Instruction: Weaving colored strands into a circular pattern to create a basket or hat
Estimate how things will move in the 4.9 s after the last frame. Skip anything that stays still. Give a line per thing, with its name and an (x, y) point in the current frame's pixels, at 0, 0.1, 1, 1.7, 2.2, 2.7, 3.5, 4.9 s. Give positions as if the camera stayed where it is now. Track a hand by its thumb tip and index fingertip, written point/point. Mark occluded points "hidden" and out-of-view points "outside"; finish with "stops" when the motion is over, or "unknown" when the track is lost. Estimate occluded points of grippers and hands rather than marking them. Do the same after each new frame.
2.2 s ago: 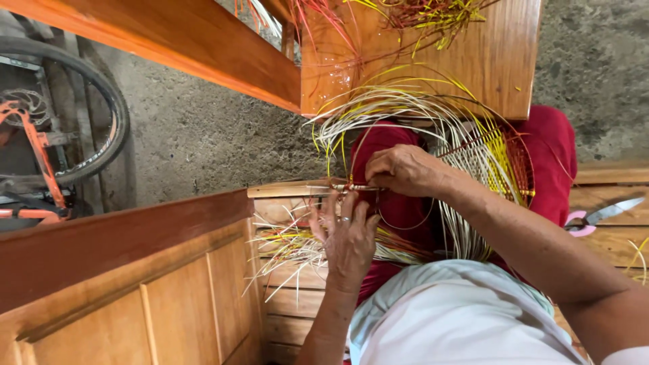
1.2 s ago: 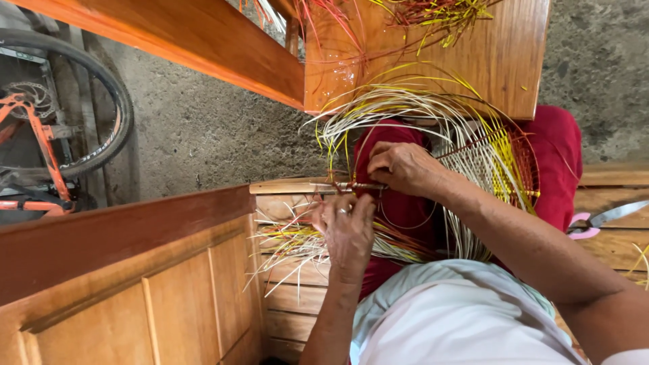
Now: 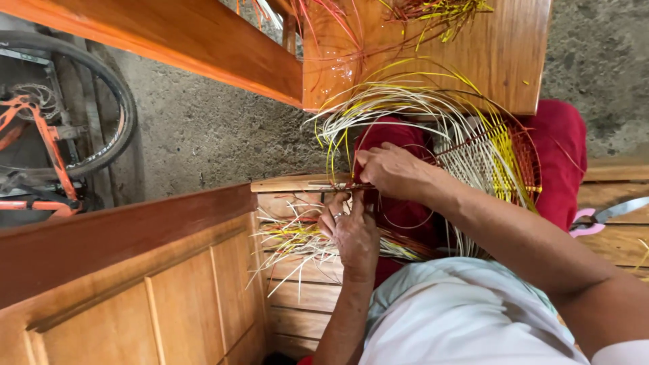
circular weaving of white, yellow and red strands: (451, 168) (451, 169) (456, 169) (455, 169) (462, 174) (467, 174) (472, 173) (481, 179)
left hand: (365, 216)/(363, 191) (365, 217)/(364, 191) (375, 203)/(371, 196) (373, 205)/(368, 194) (379, 200)/(379, 197) (396, 213)/(396, 200) (375, 194)/(383, 189) (393, 201)/(384, 197)
right hand: (372, 176)/(370, 184) (372, 176)/(370, 183) (379, 181)/(375, 186) (382, 189)/(373, 179) (389, 206)/(384, 193) (388, 203)/(387, 197) (403, 210)/(397, 206) (417, 225)/(411, 224)

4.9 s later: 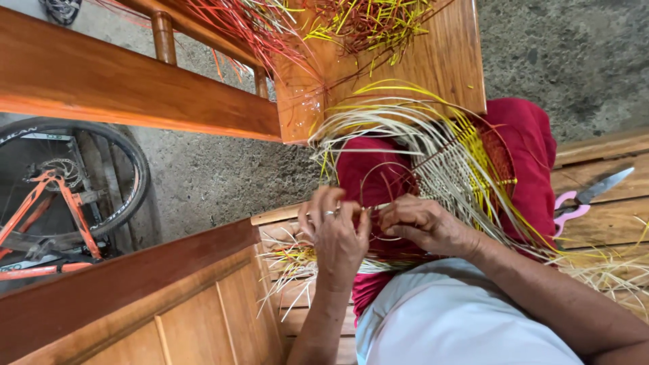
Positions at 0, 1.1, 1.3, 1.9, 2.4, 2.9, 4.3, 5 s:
right hand: (385, 229)/(380, 229) (370, 202)/(369, 198) (374, 201)/(376, 200) (382, 196)/(381, 193) (385, 198)/(389, 195) (387, 199)/(387, 194) (383, 197)/(383, 195) (364, 234)/(357, 228)

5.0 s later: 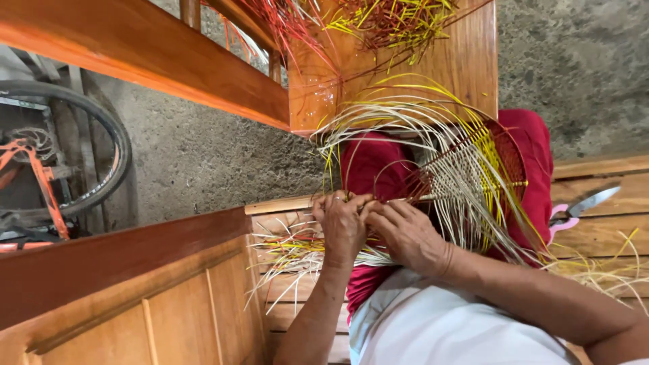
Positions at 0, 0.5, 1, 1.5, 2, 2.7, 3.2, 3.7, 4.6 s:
circular weaving of white, yellow and red strands: (442, 178) (446, 182) (450, 183) (460, 188) (460, 188) (469, 185) (464, 189) (461, 185) (454, 185)
left hand: (377, 204)/(371, 199) (374, 210)/(373, 204) (384, 209)/(381, 202) (380, 211)/(377, 209) (381, 215)/(376, 210) (415, 183)/(414, 175) (438, 172)/(427, 173) (434, 178)/(428, 172) (426, 175)/(424, 171)
right hand: (374, 228)/(366, 222) (370, 250)/(359, 242) (361, 264)/(359, 257) (523, 108)/(512, 117) (514, 120)/(500, 128) (518, 132)/(513, 140) (519, 135)/(515, 144) (529, 145)/(512, 130) (534, 166)/(529, 130)

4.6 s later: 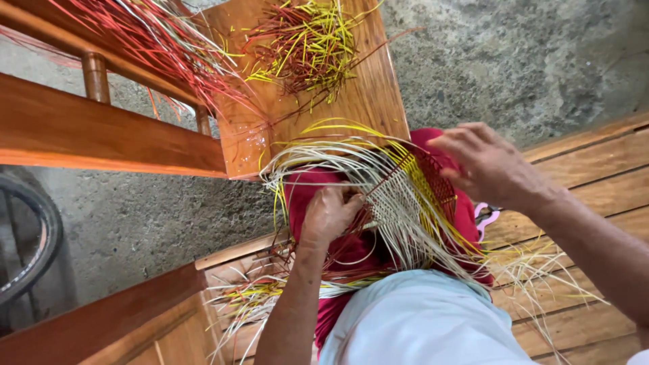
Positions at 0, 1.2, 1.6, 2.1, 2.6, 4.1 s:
circular weaving of white, yellow and red strands: (387, 203) (435, 204) (439, 197) (428, 192) (427, 193) (428, 198)
left hand: (361, 198)/(360, 194) (415, 189)/(414, 188) (422, 183)/(420, 180) (414, 178)/(414, 177) (410, 170)/(405, 170) (407, 175)/(407, 167)
right hand: (444, 176)/(433, 147) outside/(624, 20) (480, 173)/(481, 138) (441, 182)/(444, 163) (421, 180)/(428, 176) (413, 181)/(429, 175)

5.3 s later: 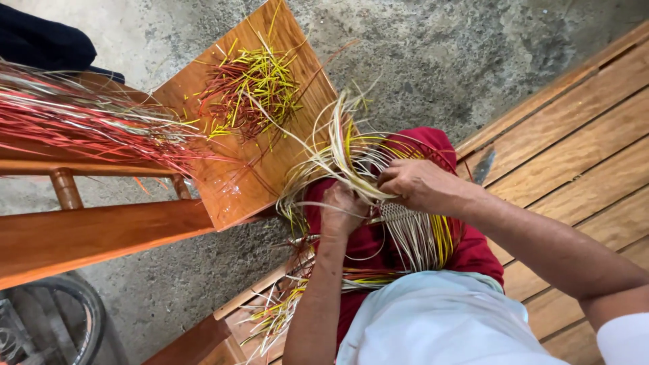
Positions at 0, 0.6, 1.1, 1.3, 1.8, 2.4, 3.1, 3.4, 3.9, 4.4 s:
left hand: (363, 192)/(356, 196) (380, 184)/(373, 193) (374, 191)/(370, 189) (384, 181)/(376, 188) (376, 187)/(377, 181) (375, 188)/(375, 183) (391, 182)/(385, 183) (384, 176)/(383, 179) (384, 179)/(380, 182) (391, 182)/(385, 181)
right hand: (377, 203)/(390, 197) (377, 186)/(393, 176) (387, 193)/(398, 188) (376, 185)/(392, 175) (385, 182)/(399, 178) (386, 185)/(397, 180) (376, 177)/(389, 169) (388, 183)/(402, 174) (388, 185)/(400, 178) (391, 178)/(397, 171)

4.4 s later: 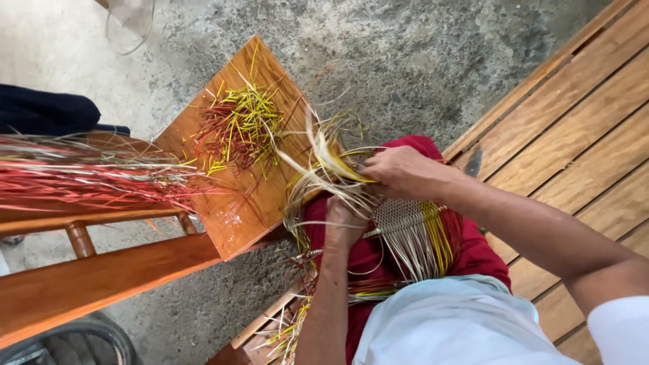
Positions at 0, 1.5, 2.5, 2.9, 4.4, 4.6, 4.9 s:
left hand: (375, 195)/(370, 194) (366, 184)/(363, 187) (368, 193)/(368, 203) (368, 184)/(367, 192) (370, 184)/(366, 180) (374, 183)/(371, 185) (374, 184)/(370, 187)
right hand: (372, 191)/(377, 184) (377, 196)/(382, 187) (385, 191)/(387, 186) (376, 188)/(385, 179) (380, 184)/(389, 177) (374, 188)/(382, 181) (380, 185)/(384, 179)

